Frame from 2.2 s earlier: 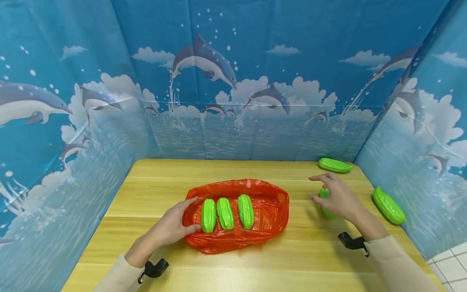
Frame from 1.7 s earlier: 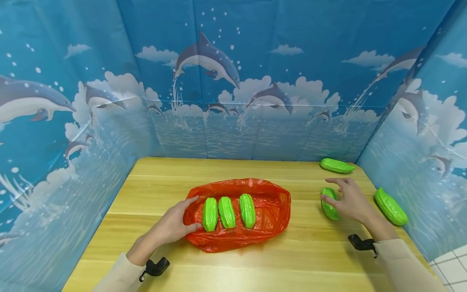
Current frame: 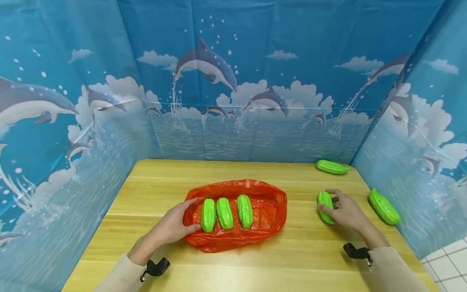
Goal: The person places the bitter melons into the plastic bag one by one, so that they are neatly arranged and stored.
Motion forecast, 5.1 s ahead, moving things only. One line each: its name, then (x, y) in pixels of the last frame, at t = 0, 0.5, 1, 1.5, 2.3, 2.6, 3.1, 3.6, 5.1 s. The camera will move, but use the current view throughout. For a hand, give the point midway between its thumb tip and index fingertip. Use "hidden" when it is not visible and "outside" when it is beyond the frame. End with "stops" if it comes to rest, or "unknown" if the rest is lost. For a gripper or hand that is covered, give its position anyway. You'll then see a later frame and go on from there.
green bitter melon: (325, 207) (325, 207) (321, 207) (317, 205) (311, 204) (309, 204) (306, 203) (300, 202) (275, 203)
right hand: (330, 197) (329, 196) (326, 197) (320, 196) (313, 195) (311, 195) (307, 193) (301, 193) (276, 194)

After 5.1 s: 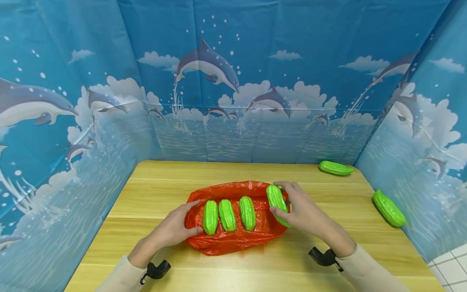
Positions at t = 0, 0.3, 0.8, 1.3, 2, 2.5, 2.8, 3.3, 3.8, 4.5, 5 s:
green bitter melon: (278, 205) (273, 207) (266, 208) (264, 206) (262, 212) stops
right hand: (279, 196) (273, 198) (267, 198) (265, 197) (265, 197) (271, 193) (280, 186) (301, 175) (318, 169) (336, 165) (335, 165)

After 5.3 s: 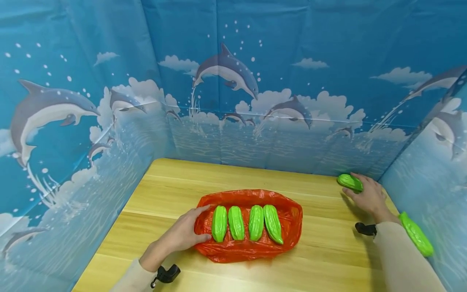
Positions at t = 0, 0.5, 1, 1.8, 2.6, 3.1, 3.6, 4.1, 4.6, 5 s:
green bitter melon: (354, 183) (351, 189) (349, 193) (349, 198) (337, 199) (330, 199) (328, 198) (326, 198) (320, 198) (315, 200)
right hand: (356, 180) (354, 186) (350, 190) (349, 194) (337, 195) (330, 196) (329, 194) (328, 192) (323, 190) (318, 189)

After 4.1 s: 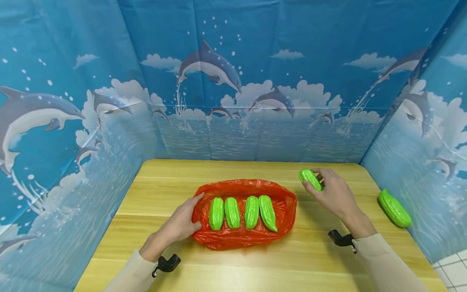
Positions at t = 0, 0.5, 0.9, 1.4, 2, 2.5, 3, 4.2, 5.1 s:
green bitter melon: (312, 182) (306, 182) (301, 184) (294, 189) (282, 196) (268, 200) (253, 202) (208, 210) (205, 212)
right hand: (314, 177) (309, 175) (304, 175) (297, 177) (284, 183) (271, 187) (256, 189) (224, 196) (239, 194)

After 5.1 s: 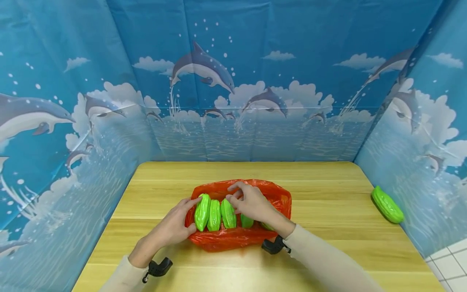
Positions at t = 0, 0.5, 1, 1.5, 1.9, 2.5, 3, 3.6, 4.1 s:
green bitter melon: (387, 205) (387, 205) (387, 205) (387, 205) (387, 205) (387, 205) (387, 205) (387, 205) (380, 199)
right hand: (234, 195) (254, 186) (268, 181) (290, 175) (304, 175) (326, 181) (344, 187) (360, 189) (375, 190)

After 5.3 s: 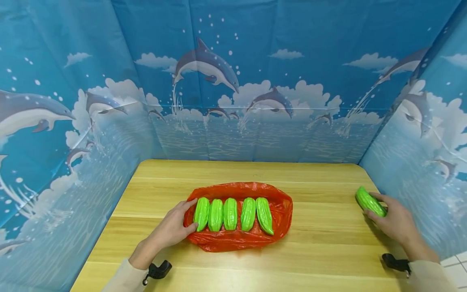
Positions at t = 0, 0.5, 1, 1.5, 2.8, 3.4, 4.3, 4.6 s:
green bitter melon: (371, 204) (365, 198) (359, 194) (347, 191) (317, 193) (311, 190) (292, 192) (279, 194)
right hand: (376, 201) (370, 197) (363, 195) (355, 191) (326, 184) (317, 180) (298, 174) (283, 176)

